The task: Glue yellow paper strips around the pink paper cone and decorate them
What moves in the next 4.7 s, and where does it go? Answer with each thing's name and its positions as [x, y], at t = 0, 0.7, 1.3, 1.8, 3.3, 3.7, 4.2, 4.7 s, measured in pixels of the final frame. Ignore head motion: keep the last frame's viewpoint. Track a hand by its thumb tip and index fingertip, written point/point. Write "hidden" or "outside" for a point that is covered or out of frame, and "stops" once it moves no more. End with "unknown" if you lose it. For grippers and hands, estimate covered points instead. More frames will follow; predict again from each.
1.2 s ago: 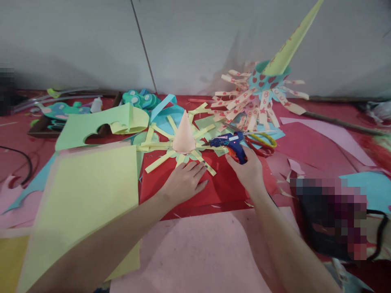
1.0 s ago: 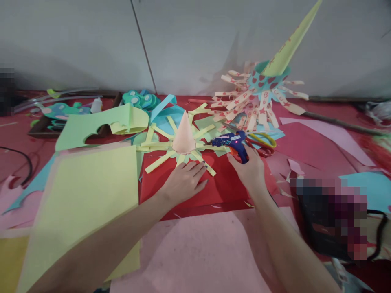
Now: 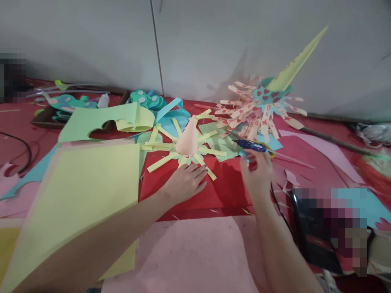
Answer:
left hand: [206, 181]/[207, 171] [206, 179]/[206, 172] [208, 181]/[209, 177] [208, 182]/[209, 177] [210, 183]/[211, 177] [205, 176]/[206, 171] [200, 170]/[201, 165] [199, 168]/[199, 162]
right hand: [244, 158]/[243, 152] [213, 171]/[213, 171] [214, 172]/[215, 173] [213, 174]/[214, 175] [214, 175]/[216, 177] stops

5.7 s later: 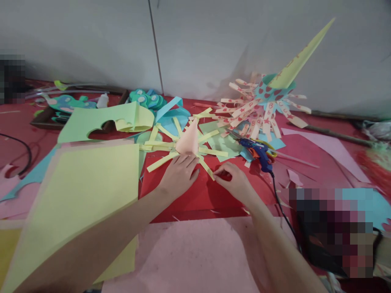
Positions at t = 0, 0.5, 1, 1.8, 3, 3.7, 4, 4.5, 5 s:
pink paper cone with yellow strips: [188, 142] [188, 141] [190, 137] [189, 133] [189, 145] stops
left hand: [198, 168]/[199, 159] [192, 160]/[197, 151] [192, 153]/[195, 142] [190, 153]/[194, 139] [216, 199]/[215, 187] [212, 200]/[211, 188] [212, 200]/[212, 188] [209, 200]/[206, 200] [208, 201]/[205, 204]
right hand: [214, 175]/[217, 177] [214, 175]/[217, 177] [214, 168]/[214, 170] [222, 162]/[221, 166] [215, 171]/[215, 173] [219, 164]/[216, 176] [215, 164]/[210, 176] [205, 169]/[199, 163] [202, 171]/[197, 161]

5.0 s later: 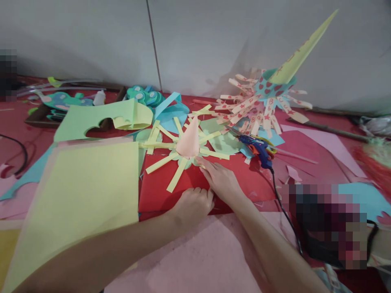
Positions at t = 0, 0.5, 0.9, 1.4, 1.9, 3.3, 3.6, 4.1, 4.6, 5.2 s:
left hand: [208, 198]/[206, 201] [208, 199]/[206, 201] [208, 199]/[206, 201] [209, 198]/[210, 191] [210, 197]/[212, 187] [208, 196]/[205, 200] [216, 201]/[215, 195] [212, 185]/[209, 181] [183, 165]/[186, 163] [192, 177]/[192, 161]
right hand: [202, 168]/[197, 159] [204, 169]/[196, 160] [206, 170]/[195, 161] [212, 164]/[208, 155] [214, 164]/[208, 155] [205, 171]/[198, 165] [207, 173]/[205, 164] [218, 170]/[208, 163] [225, 168]/[214, 163] [209, 178]/[200, 168]

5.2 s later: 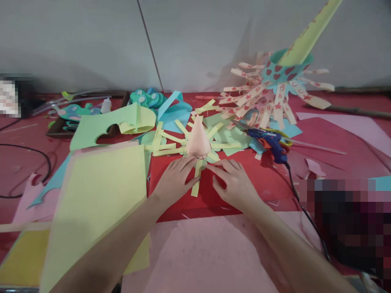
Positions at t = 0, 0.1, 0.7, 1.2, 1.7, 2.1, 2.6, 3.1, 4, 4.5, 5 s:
left hand: [198, 176]/[197, 161] [199, 177]/[198, 161] [197, 176]/[197, 166] [198, 177]/[198, 167] [199, 178]/[200, 168] [200, 178]/[200, 168] [198, 176]/[200, 168] [185, 165]/[190, 162] [181, 167]/[177, 153] [186, 172]/[190, 157] [187, 204]/[195, 189]
right hand: [216, 177]/[206, 168] [211, 179]/[205, 167] [210, 180]/[205, 166] [210, 180]/[205, 166] [210, 178]/[205, 165] [209, 173]/[209, 156] [207, 170]/[206, 158] [208, 170]/[206, 159] [206, 169]/[209, 151] [208, 167]/[209, 149] [212, 164]/[212, 150]

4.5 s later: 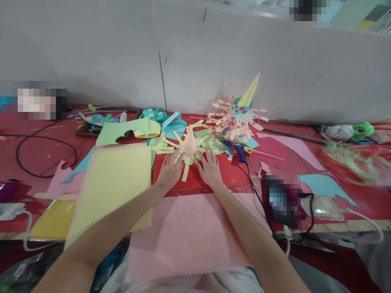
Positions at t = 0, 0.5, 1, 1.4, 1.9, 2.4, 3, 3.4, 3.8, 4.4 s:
blue hot glue gun: [238, 149] [238, 149] [238, 149] [238, 149] [238, 149] [239, 149] [253, 151] [250, 151] stops
left hand: [181, 164]/[185, 155] [180, 188]/[187, 178] [180, 180]/[183, 169] [182, 168]/[184, 161] [177, 167]/[183, 162] [180, 165]/[183, 160] [180, 164]/[183, 161] [176, 165]/[182, 162] [177, 162]/[181, 158] [180, 165]/[186, 159]
right hand: [196, 162]/[198, 151] [199, 161]/[200, 152] [207, 155]/[202, 154] [215, 155]/[209, 157] [242, 155]/[244, 154] [237, 154]/[242, 157] [255, 156]/[257, 159] [253, 156]/[257, 156] [206, 162]/[206, 160] [192, 159]/[188, 157]

